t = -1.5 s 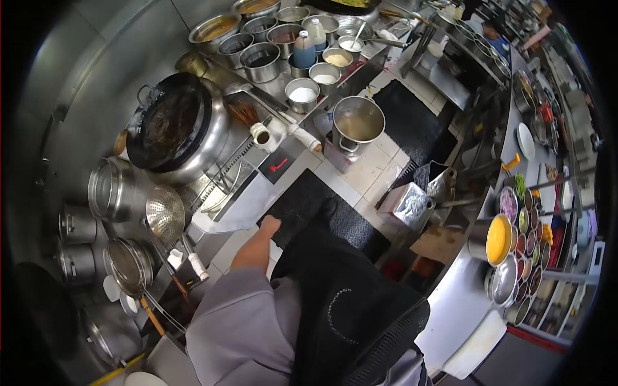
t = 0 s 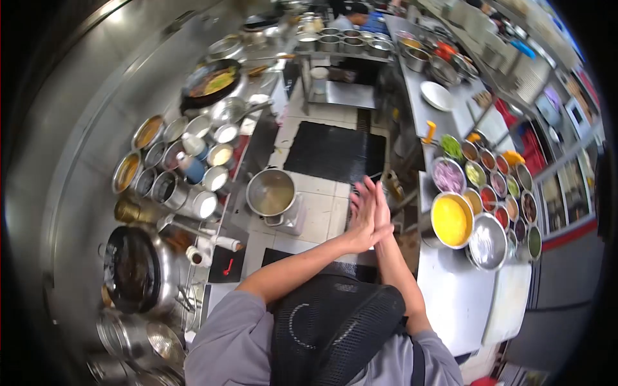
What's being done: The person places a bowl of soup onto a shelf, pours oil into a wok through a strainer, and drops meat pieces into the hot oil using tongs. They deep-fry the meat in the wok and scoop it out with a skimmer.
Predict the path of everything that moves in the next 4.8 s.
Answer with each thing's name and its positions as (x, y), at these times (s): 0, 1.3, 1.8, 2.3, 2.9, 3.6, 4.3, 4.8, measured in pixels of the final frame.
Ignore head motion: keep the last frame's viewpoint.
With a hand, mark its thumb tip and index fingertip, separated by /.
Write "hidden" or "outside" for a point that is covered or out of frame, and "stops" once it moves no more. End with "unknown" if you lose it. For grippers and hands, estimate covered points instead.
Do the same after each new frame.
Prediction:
left hand: (391, 227)/(376, 186) (339, 231)/(352, 205) (313, 236)/(313, 224) (354, 255)/(361, 242) (351, 272)/(359, 262) (370, 267)/(381, 257) (360, 249)/(373, 245) (355, 261)/(360, 258)
right hand: (381, 184)/(364, 178) (343, 201)/(326, 194) (366, 241)/(364, 235) (369, 273)/(376, 267) (381, 301)/(388, 295) (381, 265)/(386, 259) (362, 234)/(360, 229) (471, 296)/(465, 293)

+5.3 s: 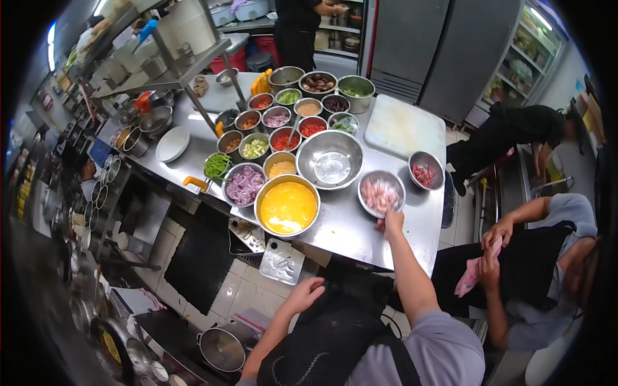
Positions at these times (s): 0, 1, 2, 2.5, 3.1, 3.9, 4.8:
small steel bowl of floured meat: (381, 193) outside outside outside outside outside outside
floured meat pieces: (380, 195) outside outside outside outside outside outside
left hand: (323, 287)/(321, 278) outside outside outside outside outside outside
right hand: (388, 200)/(386, 204) outside/(286, 384) outside outside unknown

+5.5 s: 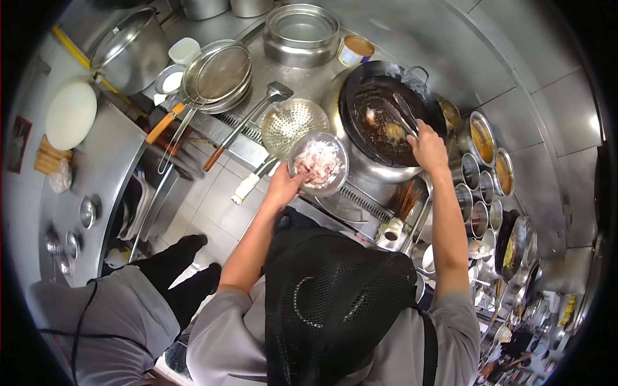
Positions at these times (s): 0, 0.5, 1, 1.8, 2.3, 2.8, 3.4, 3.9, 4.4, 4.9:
small steel bowl of floured meat: (319, 164) (328, 167) (329, 169) (317, 160) (326, 163) (323, 169) (325, 165) (337, 156) (350, 155) (350, 155)
metal tongs: (406, 116) (347, 168) (416, 156) (395, 159) (377, 170) (402, 143) (353, 164) (380, 160) (402, 162) (400, 165)
floured meat pieces: (317, 163) (320, 169) (326, 173) (315, 161) (321, 165) (319, 172) (316, 165) (333, 159) (347, 157) (346, 157)
left hand: (305, 174)/(300, 164) (309, 171)/(302, 160) (312, 178)/(310, 165) (303, 171)/(299, 162) (308, 169)/(300, 160) (305, 178)/(302, 166) (306, 171)/(300, 161) (318, 166)/(316, 154) (330, 162)/(327, 154) (328, 162)/(325, 152)
right hand: (411, 134)/(419, 120) (369, 182)/(365, 164) (425, 172)/(429, 163) (409, 184)/(412, 159) (398, 187)/(395, 168) (413, 159)/(419, 150) (369, 179)/(369, 162) (394, 178)/(395, 161) (411, 183)/(416, 165) (413, 181)/(412, 166)

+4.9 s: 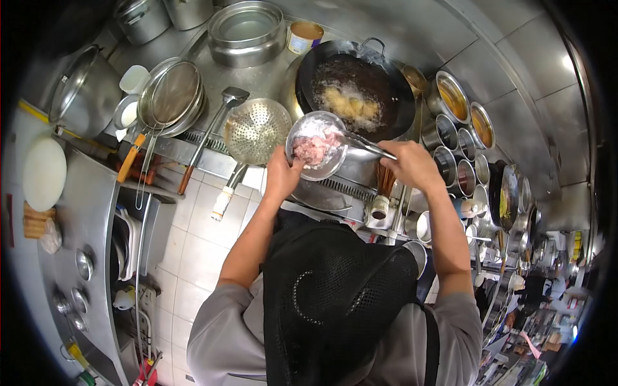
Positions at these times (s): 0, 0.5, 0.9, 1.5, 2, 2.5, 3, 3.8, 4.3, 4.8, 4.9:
small steel bowl of floured meat: (317, 146) (301, 152) (287, 151) (297, 146) (285, 156) (304, 152) (300, 150) (294, 150) (302, 148) (281, 164) (278, 158)
metal tongs: (369, 146) (402, 123) (389, 109) (353, 141) (374, 116) (326, 159) (379, 111) (322, 147) (356, 121) (365, 76) (366, 74)
floured meat pieces: (313, 149) (297, 160) (284, 157) (293, 152) (284, 163) (293, 155) (296, 158) (285, 156) (301, 158) (283, 173) (282, 167)
left hand: (295, 159)/(290, 148) (285, 168)/(282, 155) (275, 170)/(270, 158) (281, 163)/(273, 155) (275, 172)/(267, 165) (283, 165)/(275, 161) (286, 165)/(280, 153) (276, 164)/(266, 154) (285, 162)/(279, 155) (265, 181)/(259, 175) (264, 177)/(258, 170)
right hand: (386, 159)/(383, 144) (411, 137)/(414, 127) (402, 128)/(406, 108) (370, 153)/(363, 137) (386, 129)/(394, 120) (356, 164)/(351, 147) (393, 125)/(393, 113) (342, 154)/(333, 135) (373, 137)/(367, 118) (369, 95)/(377, 82) (374, 95)/(380, 77)

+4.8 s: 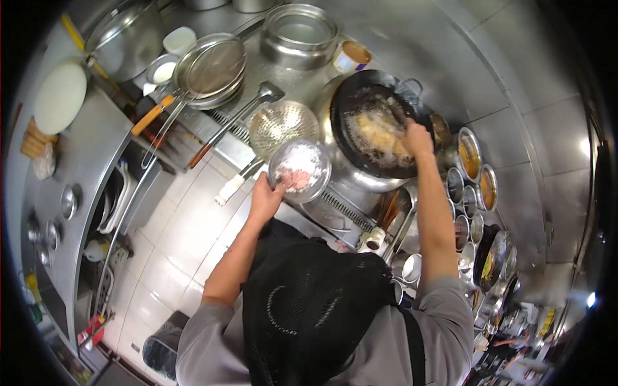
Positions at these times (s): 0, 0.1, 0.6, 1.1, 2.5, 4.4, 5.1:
small steel bowl of floured meat: (299, 171) (299, 164) (320, 166) (317, 159) (296, 166) hidden hidden
metal tongs: (401, 114) (403, 113) (336, 172) (412, 144) (419, 149) hidden (339, 302)
floured meat pieces: (295, 179) (296, 174) (382, 133) stops
left hand: (280, 182)/(275, 174) (281, 178)/(276, 170) (296, 170)/(293, 152) (300, 170)/(298, 159) (281, 183)/(277, 175) (160, 271)/(156, 265) (171, 221)/(170, 222)
right hand: (399, 132)/(409, 123) (404, 134)/(414, 119) (358, 185)/(354, 169) (420, 158)/(422, 147) (422, 159)/(426, 150) (263, 191)/(281, 166) (334, 315)/(340, 315)

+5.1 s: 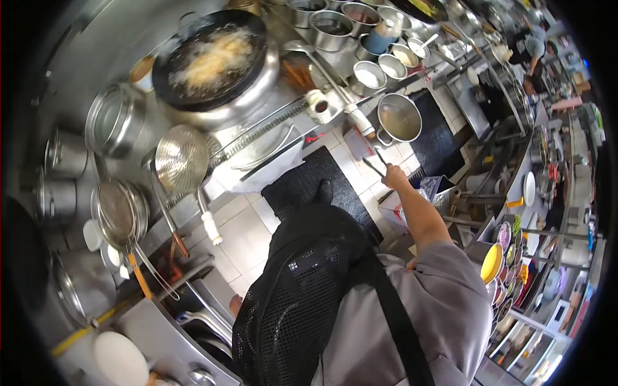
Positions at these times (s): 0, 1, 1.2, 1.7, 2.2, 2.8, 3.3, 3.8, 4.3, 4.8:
wire skimmer with orange handle: (126, 245) (126, 245) (125, 245) (130, 241) (91, 185) (209, 71) (208, 88) (207, 84) stops
fine mesh strainer with metal handle: (116, 215) (116, 215) (116, 215) (118, 215) (114, 68) outside (235, 4) (205, 28) (180, 53) outside
left hand: (240, 290)/(241, 291) (157, 248)/(152, 248) (130, 273)/(118, 277) (145, 267)/(150, 268) (131, 234)/(118, 228) (199, 125)/(188, 101) (205, 147)/(188, 124) (203, 154)/(188, 132) (206, 156)/(193, 138) (218, 130)/(212, 123)
right hand: (386, 176)/(389, 169) (377, 161)/(380, 151) (340, 176)/(338, 167) (177, 269)/(184, 259) (196, 160)/(191, 163) (344, 36)/(341, 37) (300, 12)/(295, 4) (276, 13)/(270, 15) (257, 26)/(257, 30) (266, 5)/(260, 2)

